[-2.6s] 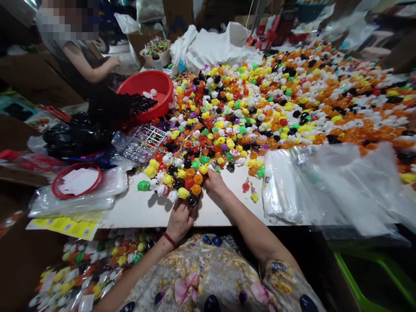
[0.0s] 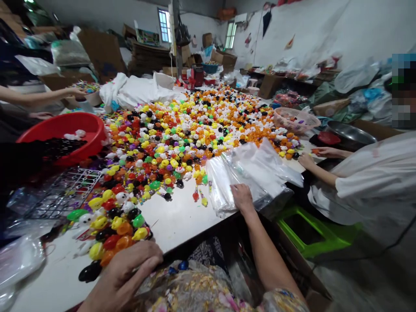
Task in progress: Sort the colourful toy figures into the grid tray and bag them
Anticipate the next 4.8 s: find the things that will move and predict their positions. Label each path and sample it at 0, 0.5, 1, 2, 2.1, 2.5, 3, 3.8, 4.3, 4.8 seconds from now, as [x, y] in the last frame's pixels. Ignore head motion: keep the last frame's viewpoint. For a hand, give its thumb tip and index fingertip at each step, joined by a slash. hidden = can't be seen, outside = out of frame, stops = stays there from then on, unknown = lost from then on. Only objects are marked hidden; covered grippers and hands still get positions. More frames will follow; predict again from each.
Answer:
clear plastic bag: [226, 182] [225, 183] [226, 183] [244, 176] [249, 172] [252, 168] [225, 175] [164, 184] [122, 171] [91, 159]
left hand: [158, 259]/[160, 268] [203, 242]/[186, 258] [217, 233]/[204, 244] [238, 218]/[236, 215] [242, 212]/[240, 212] [253, 190]/[251, 191] [219, 146]/[214, 159] [151, 181]/[139, 160] [70, 154]/[77, 155] [13, 141]/[31, 146]
right hand: [230, 189]/[229, 188] [233, 186]/[232, 192] [233, 174]/[235, 186] [261, 180]/[257, 181] [262, 172]/[259, 173] [265, 153]/[263, 147] [216, 167]/[225, 179] [171, 166]/[180, 170] [155, 170]/[153, 166] [118, 140]/[122, 145]

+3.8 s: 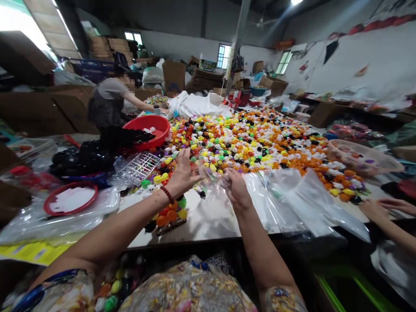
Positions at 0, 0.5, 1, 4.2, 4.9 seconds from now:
grid tray filled with colourful toys: [168, 212] [168, 212] [168, 212] [171, 220] [166, 222]
clear plastic bag: [213, 179] [185, 161] [168, 148] [157, 177] [159, 181]
left hand: [201, 175]/[197, 156] [159, 141]/[160, 144] [136, 127]/[143, 132] [144, 215]/[150, 213] [137, 209]/[138, 217]
right hand: [221, 167]/[227, 172] [204, 167]/[203, 164] [185, 139]/[186, 143] [166, 203]/[169, 205] [181, 198]/[182, 204]

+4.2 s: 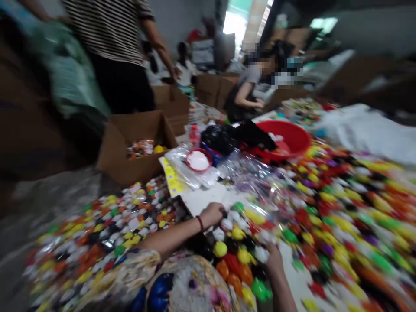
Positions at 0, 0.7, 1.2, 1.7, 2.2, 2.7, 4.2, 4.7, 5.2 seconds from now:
grid tray filled with colourful toys: [239, 251] [244, 256] [247, 255] [249, 252] [250, 249] [253, 249] [259, 251] stops
clear plastic bag: [257, 198] [261, 210] [258, 217] [255, 223] [255, 224] [258, 225] hidden hidden hidden
left hand: [223, 217]/[226, 219] [228, 216]/[223, 221] [224, 229]/[219, 235] [220, 235]/[211, 241] [223, 243]/[211, 248] [222, 244]/[211, 251] [201, 168]/[203, 165] [202, 163]/[202, 162] [200, 155]/[200, 155]
right hand: [247, 231]/[248, 235] [273, 257]/[268, 261] [271, 278]/[264, 278] [270, 292]/[261, 288] [275, 297]/[269, 300] [273, 309]/outside unknown

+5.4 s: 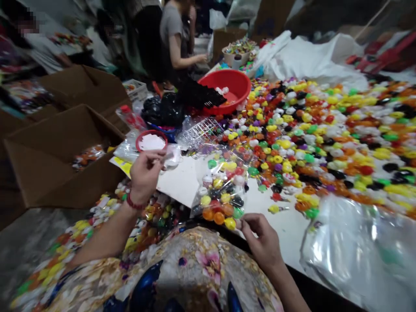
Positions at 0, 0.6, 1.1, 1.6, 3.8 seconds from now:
small white paper label: [162, 156] [233, 208] [219, 198] [218, 198] hidden
left hand: [163, 159]/[163, 159] [222, 229]/[235, 220] [219, 223]/[218, 195] [195, 206]/[196, 203] unknown
right hand: [241, 220]/[241, 221] [240, 207]/[234, 211] [228, 220]/[226, 230] [230, 218]/[228, 224] [145, 234]/[143, 235]

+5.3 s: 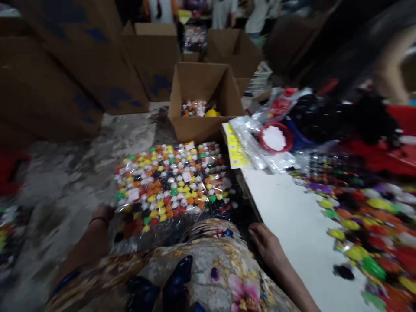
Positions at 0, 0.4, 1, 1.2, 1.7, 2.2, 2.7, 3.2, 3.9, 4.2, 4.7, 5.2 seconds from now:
grid tray filled with colourful toys: hidden [160, 194] [182, 202] [182, 202] hidden hidden hidden hidden hidden hidden hidden hidden
clear plastic bag: hidden [161, 204] [186, 208] [186, 208] hidden hidden hidden hidden hidden hidden hidden hidden
empty black grid tray: hidden hidden hidden hidden hidden outside [333, 255] [375, 289] outside stops
right hand: [251, 228]/[248, 233] [255, 233]/[250, 234] [266, 241]/[259, 244] [278, 250]/[268, 253] [287, 256]/[282, 258] [298, 281]/[292, 273] outside outside outside outside outside outside

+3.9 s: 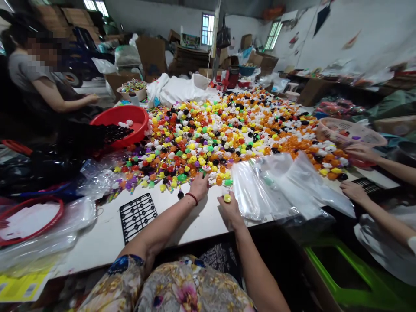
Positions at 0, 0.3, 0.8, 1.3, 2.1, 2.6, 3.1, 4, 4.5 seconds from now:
yellow toy figure: [227, 198] [218, 200] [214, 207] [214, 221] [212, 231] [212, 230] [222, 209] [221, 208] [217, 218]
white toy figure: hidden [213, 194] [210, 202] [209, 212] [207, 222] [207, 222] [221, 201] [215, 207] [211, 211]
red toy figure: [204, 189] [204, 189] [210, 196] [203, 207] [199, 215] hidden hidden hidden hidden
black toy figure: hidden [205, 182] [204, 182] [195, 202] [196, 212] [201, 217] hidden hidden hidden
black toy figure: [181, 194] [181, 194] [181, 194] [181, 194] [181, 194] [181, 194] [190, 196] [209, 199] [204, 206]
left hand: [206, 184]/[209, 177] [200, 185]/[204, 180] [205, 186]/[207, 184] [198, 194]/[194, 200] [199, 203]/[197, 211] [202, 210]/[198, 218] [188, 198]/[184, 195] [210, 174]/[212, 172] [197, 193]/[195, 199]
right hand: [218, 197]/[220, 194] [212, 200]/[210, 196] [211, 208]/[209, 203] [205, 215]/[202, 210] [207, 226]/[201, 216] [203, 226]/[201, 229] [221, 207]/[217, 194] [209, 202]/[208, 211] [208, 214]/[204, 207]

